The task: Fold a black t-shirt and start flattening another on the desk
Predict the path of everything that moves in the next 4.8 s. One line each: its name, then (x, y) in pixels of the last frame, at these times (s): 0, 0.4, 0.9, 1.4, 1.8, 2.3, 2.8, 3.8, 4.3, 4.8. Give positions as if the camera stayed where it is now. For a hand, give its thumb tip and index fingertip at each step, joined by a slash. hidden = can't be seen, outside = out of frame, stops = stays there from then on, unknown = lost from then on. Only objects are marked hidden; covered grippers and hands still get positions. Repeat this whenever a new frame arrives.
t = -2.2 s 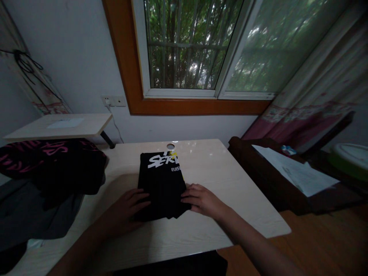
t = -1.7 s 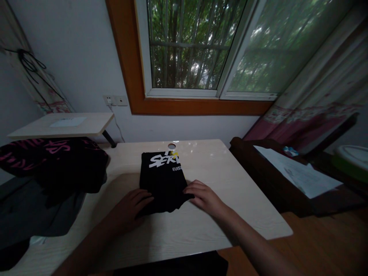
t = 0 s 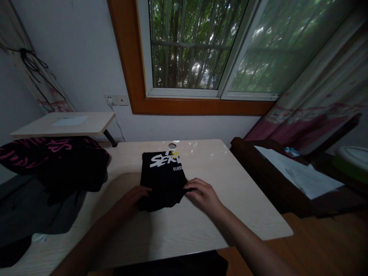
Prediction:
left hand: (140, 200)/(149, 197) (145, 199)/(150, 190) (146, 202)/(152, 194) (142, 185)/(140, 178) (142, 176)/(137, 167) (148, 175)/(147, 173) (145, 169)/(144, 173) (145, 204)/(156, 190) (139, 191)/(143, 180) (143, 174)/(142, 167)
right hand: (188, 192)/(184, 189) (186, 187)/(186, 184) (192, 191)/(189, 188) (189, 178)/(189, 167) (175, 172)/(178, 160) (175, 171)/(175, 166) (177, 165)/(178, 165) (182, 198)/(175, 189) (184, 184)/(180, 181) (182, 167)/(182, 162)

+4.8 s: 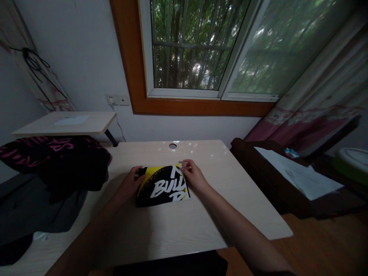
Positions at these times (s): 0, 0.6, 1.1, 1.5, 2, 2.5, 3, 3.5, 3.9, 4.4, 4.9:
black t-shirt with white and yellow print: (163, 185) (163, 185) (163, 185) (163, 185) (163, 185) (163, 185) (163, 185) (177, 178) (197, 171) (200, 170) (223, 164)
left hand: (144, 173)/(142, 167) (159, 179)/(162, 169) (156, 183)/(155, 171) (145, 184)/(146, 173) (135, 182)/(137, 174) stops
right hand: (182, 167)/(183, 162) (172, 175)/(168, 165) (170, 182)/(171, 169) (179, 179)/(179, 167) (186, 172)/(183, 171) (183, 172)/(182, 174) (178, 172)/(179, 171) (192, 163)/(192, 161) (203, 158)/(203, 154) (179, 180)/(175, 171) (203, 168)/(200, 162)

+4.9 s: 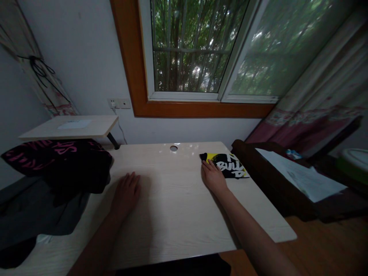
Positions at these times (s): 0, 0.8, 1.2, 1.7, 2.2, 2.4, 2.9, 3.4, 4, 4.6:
black t-shirt with white and yellow print: (224, 166) (225, 165) (226, 164) (226, 165) (225, 165) (225, 165) (226, 166) (229, 168) (234, 169) (234, 168)
right hand: (204, 170)/(201, 164) (204, 175)/(198, 170) (205, 171)/(204, 161) (207, 170)/(209, 160) (228, 172)/(224, 163) (226, 175)/(222, 166) (214, 168)/(219, 166) (206, 165)/(209, 163) (208, 163)/(210, 159) (209, 169)/(209, 163)

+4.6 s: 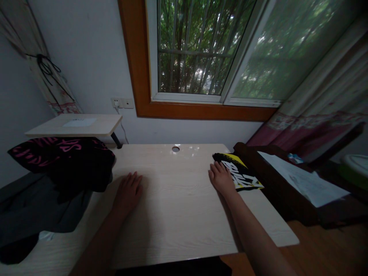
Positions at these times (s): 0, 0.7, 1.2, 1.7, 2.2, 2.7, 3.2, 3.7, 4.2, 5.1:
black t-shirt with pink lettering: (66, 162) (66, 162) (66, 162) (66, 162) (66, 162) (99, 169) (137, 181) (151, 185) (183, 179) (173, 181)
left hand: (140, 186)/(141, 177) (141, 186)/(141, 177) (141, 186)/(141, 177) (141, 186)/(142, 178) (94, 178)/(83, 166) (123, 187)/(120, 188) (158, 208)/(153, 204) (171, 193)/(179, 189) (141, 192)/(145, 182) (110, 180)/(114, 182)
right hand: (211, 171)/(211, 165) (219, 171)/(221, 167) (212, 171)/(217, 164) (201, 173)/(197, 165) (201, 174)/(195, 168) (201, 175)/(195, 171) (186, 185)/(182, 174) unknown

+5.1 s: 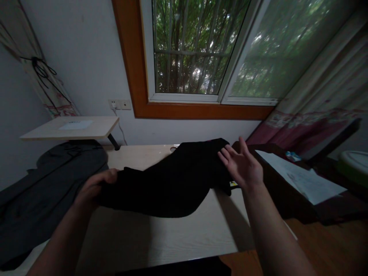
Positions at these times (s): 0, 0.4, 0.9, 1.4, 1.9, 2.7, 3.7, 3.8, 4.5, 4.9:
black t-shirt with pink lettering: (170, 182) (160, 183) (163, 181) (164, 182) (166, 184) (164, 187) (160, 194) stops
left hand: (105, 183)/(110, 185) (112, 174)/(114, 170) (156, 185)/(159, 179) (158, 189)/(162, 180) (148, 180)/(154, 175) (135, 190)/(135, 189) (160, 169)/(164, 165) (158, 169)/(163, 165) (144, 210)/(142, 196) (144, 215)/(145, 198)
right hand: (240, 148)/(236, 137) (208, 164)/(204, 159) (209, 178)/(209, 164) (208, 180)/(208, 168) (198, 193)/(205, 200) (190, 187)/(186, 187) (158, 221)/(153, 214) (162, 213)/(157, 212) (175, 179)/(166, 161) (171, 180)/(163, 172)

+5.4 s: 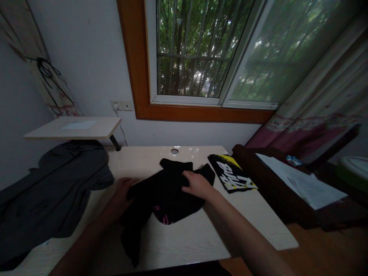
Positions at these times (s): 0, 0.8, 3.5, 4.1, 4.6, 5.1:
black t-shirt with pink lettering: (164, 195) (178, 204) (155, 204) (171, 203) (170, 173) (169, 180)
left hand: (133, 195)/(138, 181) (135, 173)/(133, 163) unknown
right hand: (184, 188)/(182, 178) (196, 189)/(197, 188) (198, 176)/(192, 176) (214, 183)/(206, 171) (219, 139)/(217, 131) (195, 196)/(196, 193)

